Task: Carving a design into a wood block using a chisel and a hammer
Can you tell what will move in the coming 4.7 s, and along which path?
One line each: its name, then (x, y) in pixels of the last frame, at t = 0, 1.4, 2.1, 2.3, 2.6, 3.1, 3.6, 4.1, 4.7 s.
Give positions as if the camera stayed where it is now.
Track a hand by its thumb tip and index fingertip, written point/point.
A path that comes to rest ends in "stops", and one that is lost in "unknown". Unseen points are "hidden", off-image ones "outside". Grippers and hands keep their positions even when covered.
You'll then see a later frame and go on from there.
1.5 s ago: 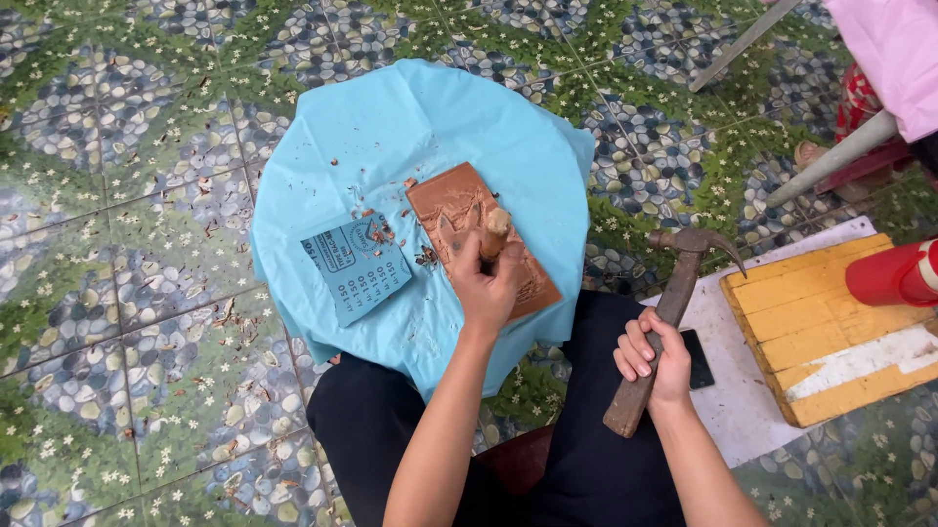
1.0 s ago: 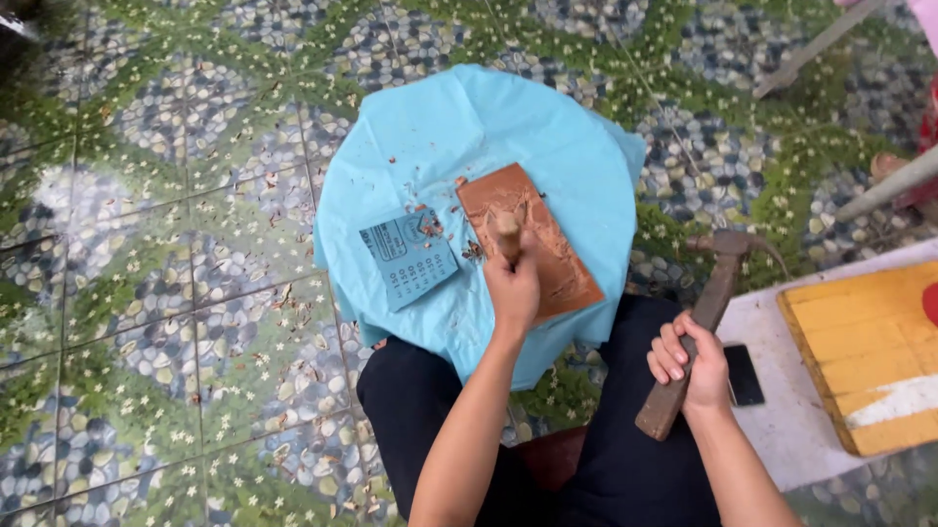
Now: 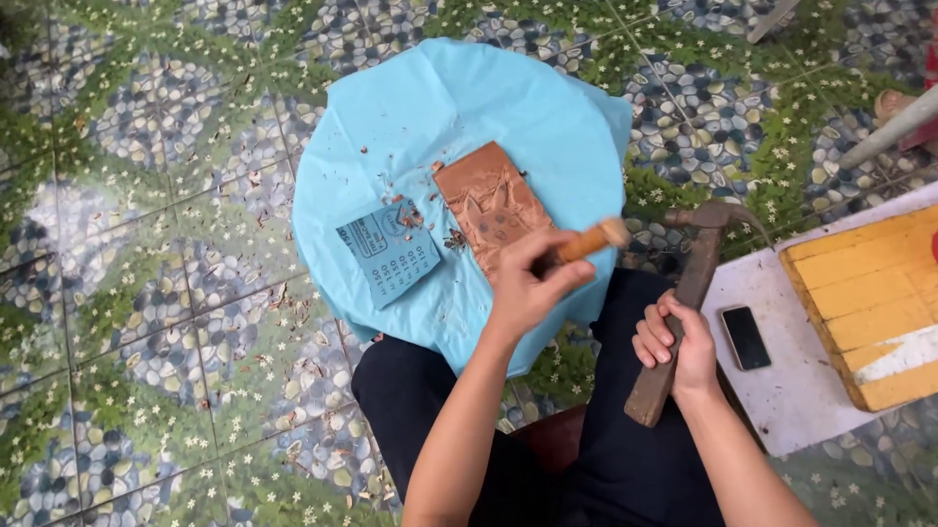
wooden-handled chisel: (564, 252) (616, 314) (576, 274) (572, 275) (575, 286) (444, 220) (384, 235) (383, 205) (390, 216)
claw hammer with wooden handle: (684, 303) (663, 316) (672, 307) (670, 305) (673, 296) (686, 296) (679, 307) (688, 291) (698, 301)
left hand: (589, 268)/(582, 246) (643, 324)/(636, 291) (612, 277)/(589, 261) (608, 272)/(581, 266) (611, 268)/(581, 286) (478, 213)/(460, 219) (398, 213)/(409, 221) (380, 174)/(399, 213) (374, 183)/(401, 220)

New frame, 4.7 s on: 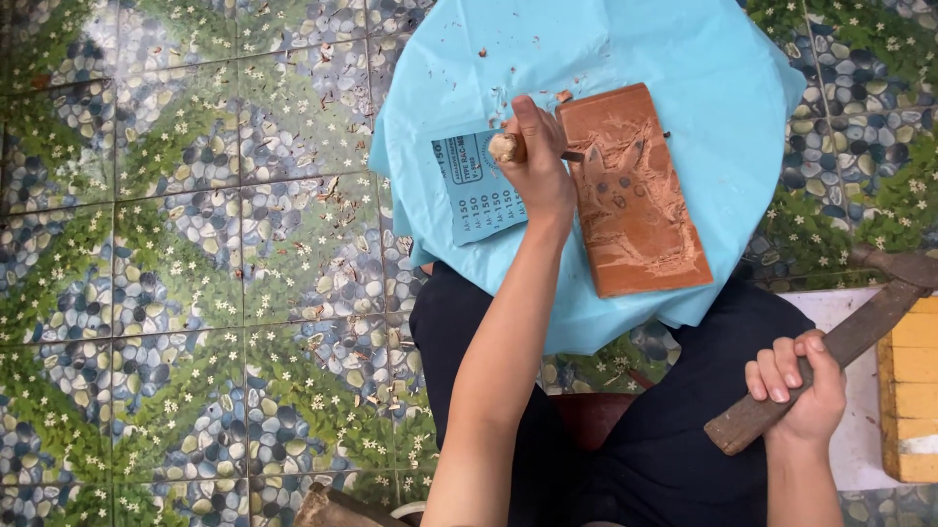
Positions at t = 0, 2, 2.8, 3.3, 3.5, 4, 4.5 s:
wooden-handled chisel: (528, 149) (620, 160) (678, 150) (651, 155) (668, 154) (672, 153) (669, 170)
claw hammer with wooden handle: (838, 346) (752, 439) (780, 441) (738, 420) (753, 409) (791, 447) (762, 416)
left hand: (526, 104)/(536, 157) (642, 151)/(635, 164) (705, 153)/(708, 135) (680, 137)/(676, 155) (695, 152)/(690, 158) (697, 147)/(695, 159) (695, 156)/(697, 168)
right hand: (808, 343)/(799, 356) (800, 383)/(799, 388) (834, 392)/(838, 402) (789, 330)/(761, 327) (793, 346)/(793, 371) (849, 381)/(840, 403) (815, 339)/(806, 390)

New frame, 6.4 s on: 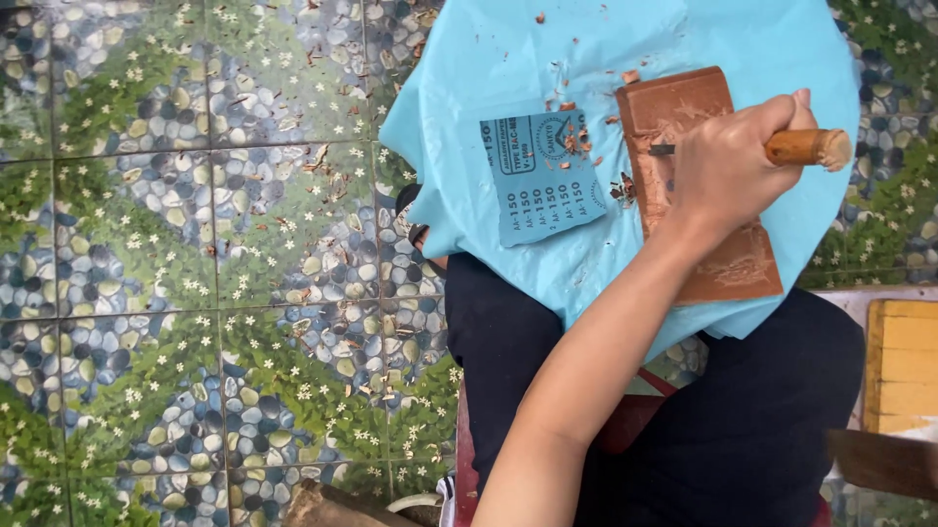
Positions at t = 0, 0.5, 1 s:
wooden-handled chisel: (755, 148) (758, 137) (737, 173)
claw hammer with wooden handle: (894, 463) outside hidden
left hand: (807, 109)/(777, 152) (803, 100)/(777, 143) (764, 168)/(759, 169)
right hand: (929, 395)/(927, 425) (840, 307)/(853, 320) unknown

